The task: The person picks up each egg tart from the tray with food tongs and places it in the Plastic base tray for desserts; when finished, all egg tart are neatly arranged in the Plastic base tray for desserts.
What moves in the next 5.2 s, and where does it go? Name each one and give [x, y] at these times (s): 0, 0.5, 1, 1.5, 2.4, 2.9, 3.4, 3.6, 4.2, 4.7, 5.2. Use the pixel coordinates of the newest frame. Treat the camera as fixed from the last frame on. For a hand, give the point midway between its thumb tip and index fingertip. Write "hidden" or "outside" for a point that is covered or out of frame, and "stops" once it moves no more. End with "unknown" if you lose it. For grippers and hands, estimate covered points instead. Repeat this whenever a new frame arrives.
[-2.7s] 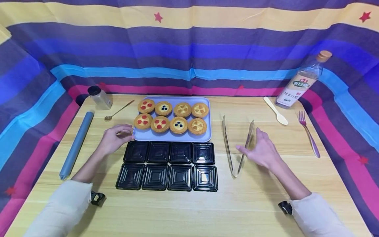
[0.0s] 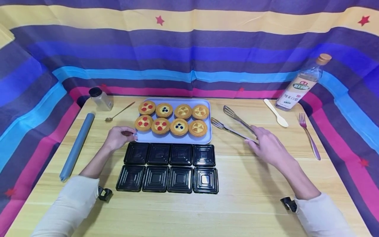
metal food tongs: [240, 128] [230, 133] [225, 133] [223, 133] [227, 135] [227, 146] [232, 157] [233, 156] [233, 156] [226, 151] [211, 135]
egg tart with yellow fruit wedges: [198, 129] [198, 129] [198, 129] [198, 129] [200, 131] [201, 142] [203, 153] stops
right hand: [250, 133] [240, 136] [233, 135] [230, 135] [235, 137] [238, 150] [242, 160] [243, 161] [243, 161] [234, 154] [219, 137]

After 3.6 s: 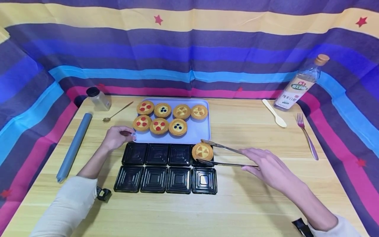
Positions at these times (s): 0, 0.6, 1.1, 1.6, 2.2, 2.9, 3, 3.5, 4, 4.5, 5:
metal food tongs: [232, 157] [232, 156] [224, 152] [209, 135] [202, 132] [201, 132] [201, 132] [204, 135] [205, 146] [206, 152] [206, 154]
egg tart with blueberries: [178, 128] [178, 128] [178, 128] [178, 128] [178, 128] [178, 128] [178, 127] [178, 131] [178, 143] [179, 151] [179, 153]
right hand: [242, 161] [242, 161] [233, 154] [218, 138] [208, 136] [207, 135] [207, 135] [211, 138] [215, 149] [216, 156] [216, 157]

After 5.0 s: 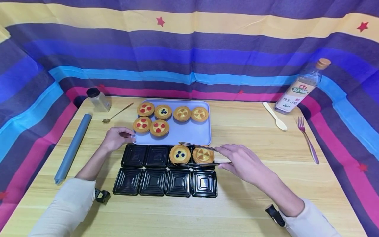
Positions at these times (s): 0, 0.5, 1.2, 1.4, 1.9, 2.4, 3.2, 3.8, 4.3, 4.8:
metal food tongs: [207, 156] [207, 156] [194, 137] [190, 133] [182, 130] [181, 131] [184, 134] [182, 147] [182, 154] [182, 155]
egg tart with red berries: [159, 128] [159, 128] [159, 128] [159, 128] [159, 128] [159, 129] [161, 131] [156, 145] [155, 154] [156, 155]
right hand: [217, 159] [216, 158] [202, 140] [197, 136] [188, 132] [187, 133] [190, 137] [189, 149] [189, 156] [189, 158]

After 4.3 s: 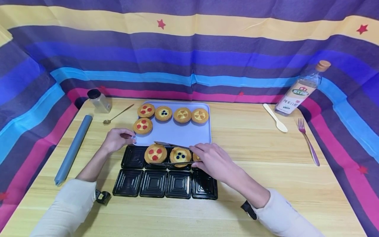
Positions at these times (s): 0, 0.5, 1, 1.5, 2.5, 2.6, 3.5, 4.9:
metal food tongs: [182, 155] [182, 157] [182, 156] [177, 139] [164, 130] [164, 129] [169, 130] [169, 158]
egg tart with red berries: [143, 126] [143, 126] [143, 126] [143, 126] [143, 126] [143, 126] [147, 126] [139, 158]
left hand: [131, 139] [131, 139] [131, 139] [131, 139] [131, 140] [131, 140] [131, 140] [132, 130]
right hand: [189, 158] [189, 159] [190, 158] [184, 143] [169, 134] [168, 134] [172, 134] [177, 161]

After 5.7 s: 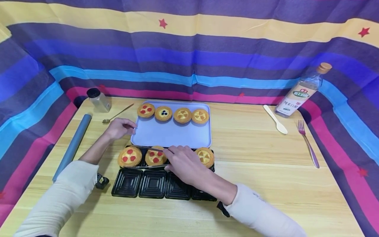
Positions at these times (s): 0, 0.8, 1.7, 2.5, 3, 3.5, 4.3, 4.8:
metal food tongs: [157, 158] [157, 158] [175, 149] [216, 123] [221, 123] [222, 123] [229, 127] [236, 142]
egg tart with yellow fruit wedges: [200, 117] [200, 117] [200, 117] [200, 117] [200, 117] [202, 117] [204, 120] [206, 135]
right hand: [161, 161] [162, 161] [182, 152] [221, 126] [228, 126] [229, 126] [238, 132] [249, 147]

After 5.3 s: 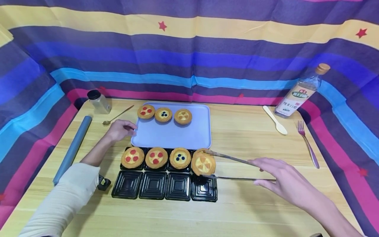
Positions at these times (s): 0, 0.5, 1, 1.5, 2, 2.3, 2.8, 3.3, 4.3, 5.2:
metal food tongs: [237, 169] [237, 188] [239, 190] [238, 192] [233, 185] [227, 167] [213, 135] [202, 120] [201, 120] [207, 127]
egg tart with yellow fruit wedges: [204, 164] [204, 186] stops
right hand: [252, 174] [253, 193] [254, 196] [254, 197] [247, 190] [241, 171] [223, 138] [211, 123] [208, 122] [215, 129]

